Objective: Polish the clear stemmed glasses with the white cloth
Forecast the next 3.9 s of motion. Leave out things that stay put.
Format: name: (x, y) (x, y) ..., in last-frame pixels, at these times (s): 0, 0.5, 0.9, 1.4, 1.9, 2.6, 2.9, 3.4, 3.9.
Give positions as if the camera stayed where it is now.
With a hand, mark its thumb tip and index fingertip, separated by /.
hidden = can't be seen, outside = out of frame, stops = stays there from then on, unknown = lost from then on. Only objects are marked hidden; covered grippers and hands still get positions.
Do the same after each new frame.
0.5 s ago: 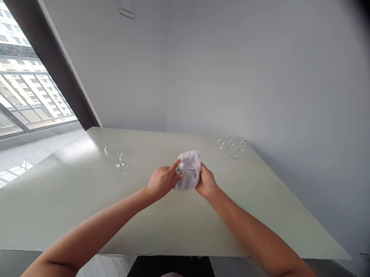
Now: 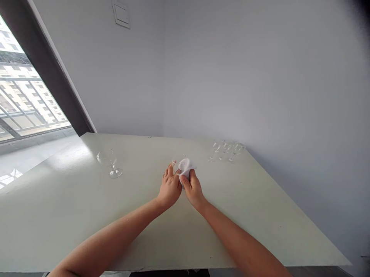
white cloth: (185, 168) (181, 178) (179, 185) (181, 200) (177, 180) (184, 183) (177, 193) (177, 216) (177, 216)
clear stemmed glass: (181, 168) (180, 171) (174, 173) (175, 174) (166, 165) (168, 171) (164, 165) (180, 176) (197, 156)
left hand: (181, 178)/(185, 171) (182, 176)/(185, 167) (180, 175)/(177, 168) (179, 180)/(182, 173) (170, 164)/(172, 165) (180, 175)/(171, 166) (172, 170)/(165, 162) (181, 179)/(177, 171) (184, 184)/(178, 170)

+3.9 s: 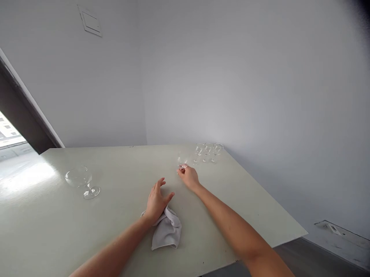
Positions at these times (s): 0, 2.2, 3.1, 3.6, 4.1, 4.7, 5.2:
white cloth: (167, 230) (176, 199) (154, 196) (159, 198) (162, 204) (167, 204) (169, 212)
clear stemmed glass: (182, 162) (188, 156) stops
clear stemmed glass: (83, 182) (95, 184) (149, 186) (159, 188) (160, 189) (165, 193) (166, 200)
left hand: (171, 193)/(165, 179) (107, 179)/(98, 177) (153, 190)/(148, 177) (161, 195)/(157, 180) (160, 192)/(163, 180) (164, 201)/(164, 183) (158, 205)/(162, 192)
right hand: (179, 171)/(179, 170) (184, 182)/(182, 180) (156, 194)/(151, 179) (160, 198)/(156, 196) (166, 188)/(164, 192) (170, 197)/(168, 203) (170, 210)/(169, 217)

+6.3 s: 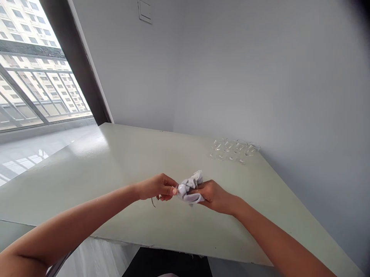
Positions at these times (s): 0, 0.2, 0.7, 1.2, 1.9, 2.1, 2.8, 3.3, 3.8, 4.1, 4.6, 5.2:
white cloth: (191, 190) (195, 187) (186, 178) (195, 173) (205, 167) (196, 182) (192, 175) (186, 175) (202, 174) (201, 172) (195, 178) (195, 183)
clear stemmed glass: (182, 190) (181, 188) (177, 183) (187, 176) (205, 164) (200, 164) (185, 160) (177, 155) (182, 157) (185, 156) (179, 153) (185, 159)
left hand: (180, 193)/(176, 199) (177, 189)/(173, 195) (172, 184)/(175, 183) (181, 181)/(183, 162) (195, 178)/(201, 160) (198, 171)/(197, 159) (191, 163)/(187, 160) (182, 154)/(183, 158) (186, 154)/(188, 156) (192, 162)/(188, 155) (190, 162)/(186, 158) (194, 168)/(192, 165)
right hand: (194, 201)/(189, 204) (201, 192)/(196, 197) (186, 193)/(179, 180) unknown

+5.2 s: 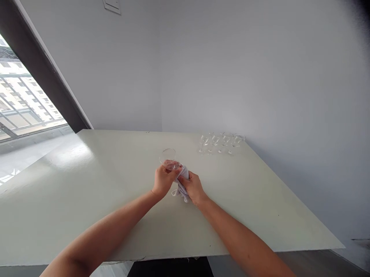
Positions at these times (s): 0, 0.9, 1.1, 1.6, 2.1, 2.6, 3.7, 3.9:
white cloth: (182, 184) (176, 197) (181, 196) (181, 196) (181, 196) (181, 196) (184, 192) (181, 193)
clear stemmed glass: (169, 160) (162, 150) (166, 150) (184, 154) (193, 144) stops
left hand: (180, 168)/(178, 165) (176, 162)/(172, 157) (174, 161)/(171, 158) (182, 175)/(177, 159) (179, 177)/(179, 166) (177, 173)/(178, 167) (178, 194)/(181, 188) (173, 183)/(177, 182)
right hand: (178, 176)/(179, 178) (174, 181)/(173, 184) (182, 171)/(179, 169) (180, 161)/(180, 158) (189, 147)/(190, 147) (194, 163)/(194, 166) (186, 183)/(186, 183) (184, 189)/(184, 183)

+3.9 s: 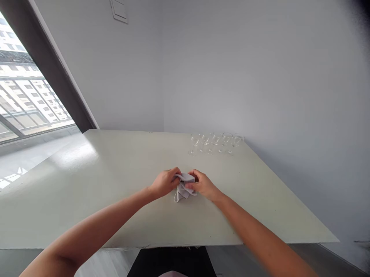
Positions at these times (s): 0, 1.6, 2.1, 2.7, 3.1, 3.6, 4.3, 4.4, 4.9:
white cloth: (184, 186) (130, 147) (53, 181) (158, 199) (179, 184) (261, 178) (186, 193) stops
clear stemmed glass: (194, 143) (194, 143) (194, 143) (194, 143) (194, 143) (194, 143) (194, 143) (194, 142) (167, 139)
left hand: (176, 178)/(180, 178) (146, 151)/(140, 146) (84, 173)/(76, 170) (152, 189)/(151, 176) (140, 187)/(131, 180) (144, 185)/(138, 178) (194, 151)/(190, 144) (196, 150)/(193, 143) (169, 143)/(169, 142)

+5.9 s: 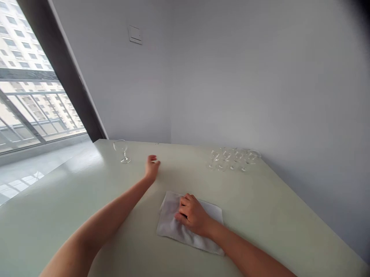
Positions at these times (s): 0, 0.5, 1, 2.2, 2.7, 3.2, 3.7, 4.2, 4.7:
clear stemmed glass: (214, 158) (215, 157) (158, 158) (113, 160) stops
clear stemmed glass: (224, 160) (224, 160) (224, 160) (224, 160) (226, 160) (215, 161) (155, 181) (104, 173) (105, 171)
clear stemmed glass: (236, 161) (236, 161) (236, 161) (236, 161) (236, 161) (236, 161) (236, 161) (236, 161) (238, 170)
left hand: (159, 162)/(156, 157) (217, 165)/(212, 157) (163, 162)/(161, 158) (117, 171)/(110, 168) (119, 171)/(111, 168) (117, 173)/(110, 168) (152, 190)/(155, 187) (112, 178)/(112, 179) (111, 177)/(109, 175)
right hand: (176, 216)/(183, 221) (181, 216)/(187, 222) (181, 215)/(189, 223) (180, 215)/(187, 221) (222, 166)/(226, 163) (207, 165)/(208, 163) (153, 195)/(157, 174) (221, 186)/(223, 179) (234, 174)/(239, 169)

